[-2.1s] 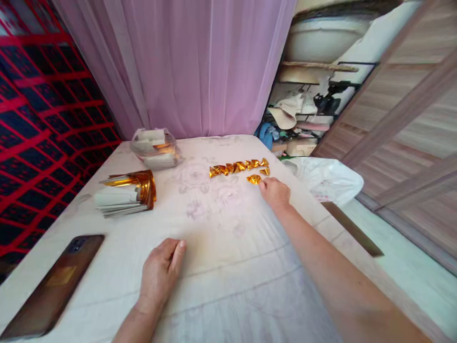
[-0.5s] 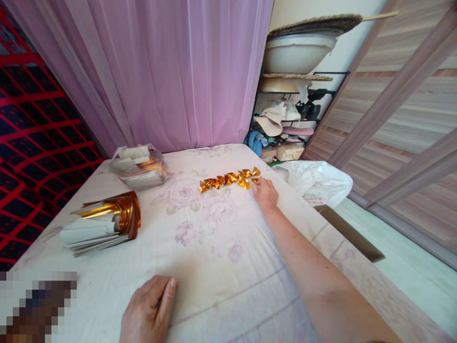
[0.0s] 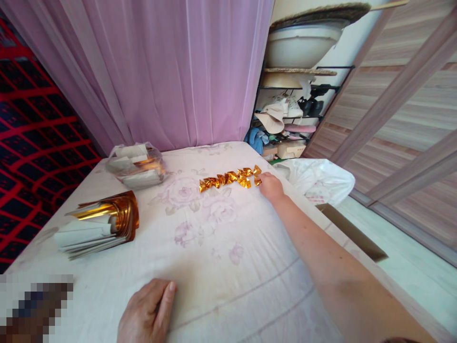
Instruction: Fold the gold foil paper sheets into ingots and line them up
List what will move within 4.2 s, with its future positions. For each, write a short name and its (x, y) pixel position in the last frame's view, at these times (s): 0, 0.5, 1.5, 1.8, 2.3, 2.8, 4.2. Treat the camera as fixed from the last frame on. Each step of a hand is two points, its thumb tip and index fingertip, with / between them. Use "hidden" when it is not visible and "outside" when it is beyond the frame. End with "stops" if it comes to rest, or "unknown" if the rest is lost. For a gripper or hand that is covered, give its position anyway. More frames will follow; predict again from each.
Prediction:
small stack of gold foil sheets: hidden hidden hidden hidden hidden (109, 205) (164, 203)
left hand: (174, 287)/(174, 297) (175, 287)/(174, 298) (174, 286)/(174, 299) (172, 284)/(173, 299) (93, 284)/(116, 280) (73, 285)/(91, 274) (80, 280)/(96, 273)
right hand: (262, 183)/(256, 179) (250, 182)/(253, 182) (252, 186)/(254, 189) (247, 198)/(248, 204) (190, 215)/(188, 217) (126, 208)/(120, 202) (174, 189)/(173, 191)

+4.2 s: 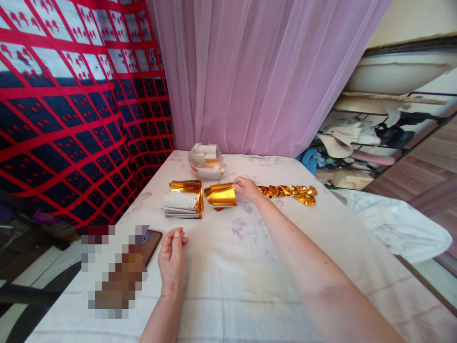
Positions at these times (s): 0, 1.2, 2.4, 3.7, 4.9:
single gold foil sheet: hidden (235, 201) (266, 264) (291, 257) (265, 269)
left hand: (179, 230)/(181, 230) (182, 230)/(182, 230) (245, 249)/(247, 239) (266, 270)/(256, 238) (251, 263)/(254, 263)
right hand: (233, 186)/(231, 187) (243, 202)/(243, 197) (296, 263)/(290, 258) (303, 264)/(290, 250) (286, 294)/(283, 301)

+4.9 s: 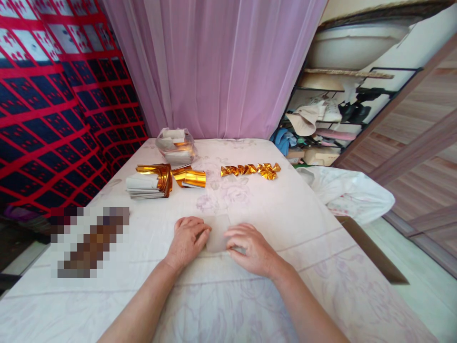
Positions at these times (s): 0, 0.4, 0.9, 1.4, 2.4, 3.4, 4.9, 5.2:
single gold foil sheet: (217, 233) (220, 242) (220, 233) (223, 234) (224, 238) (223, 238) (222, 242) (223, 242)
right hand: (230, 250)/(226, 254) (227, 241)/(225, 245) (233, 230)/(237, 224) (235, 227)/(232, 231) (236, 229)/(233, 233) (237, 228)/(234, 233) (235, 229)/(235, 235) (235, 230)/(232, 232)

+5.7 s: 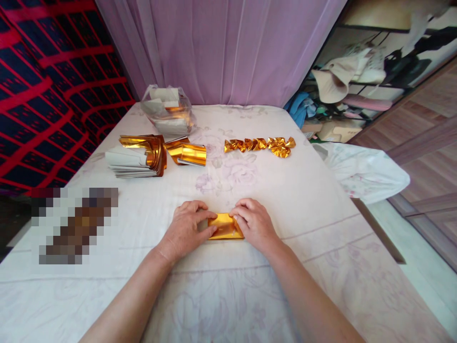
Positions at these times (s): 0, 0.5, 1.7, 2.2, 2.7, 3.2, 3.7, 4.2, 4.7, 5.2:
right hand: (237, 214)/(230, 217) (232, 217)/(232, 219) (224, 227)/(221, 226) (222, 230)/(221, 225) (238, 228)/(232, 223) (239, 228)/(232, 222) (241, 231)/(234, 226) (242, 238)/(234, 230) (218, 266)/(214, 235) (238, 220)/(235, 212)

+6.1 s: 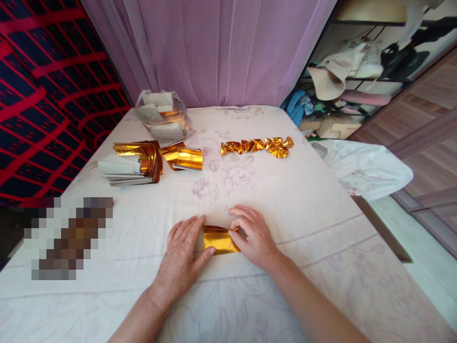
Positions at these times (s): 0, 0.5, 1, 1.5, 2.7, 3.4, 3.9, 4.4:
single gold foil sheet: (220, 239) (215, 247) (214, 252) (217, 246) (214, 248) (216, 248) (216, 243) (215, 242)
left hand: (209, 246)/(207, 218) (201, 235)/(201, 230) (201, 240)/(202, 235) (200, 242)/(198, 233) (203, 239)/(196, 241) (198, 237)/(197, 239) (199, 231)/(200, 233) (199, 231)/(207, 230)
right hand: (235, 229)/(232, 231) (231, 233)/(227, 229) (227, 238)/(227, 242) (229, 239)/(230, 239) (233, 234)/(233, 244) (232, 230)/(230, 238) (229, 225)/(230, 232) (228, 226)/(224, 228)

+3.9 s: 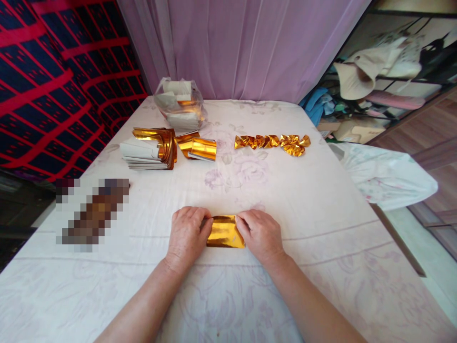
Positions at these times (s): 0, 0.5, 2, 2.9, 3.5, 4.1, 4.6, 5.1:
single gold foil sheet: (225, 232) (224, 230) (220, 228) (223, 230) (223, 228) (226, 230) (231, 217) (231, 211)
left hand: (209, 219)/(210, 221) (209, 219)/(217, 219) (211, 241)/(218, 219) (211, 239)/(217, 219) (212, 238)/(217, 219) (210, 238)/(216, 218) (218, 224)/(223, 206) (228, 244)/(232, 224)
right hand: (239, 215)/(239, 223) (238, 216)/(234, 218) (216, 238)/(228, 224) (228, 244)/(232, 227) (219, 275)/(216, 236) (244, 277)/(238, 246) (242, 236)/(236, 214) (229, 244)/(233, 211)

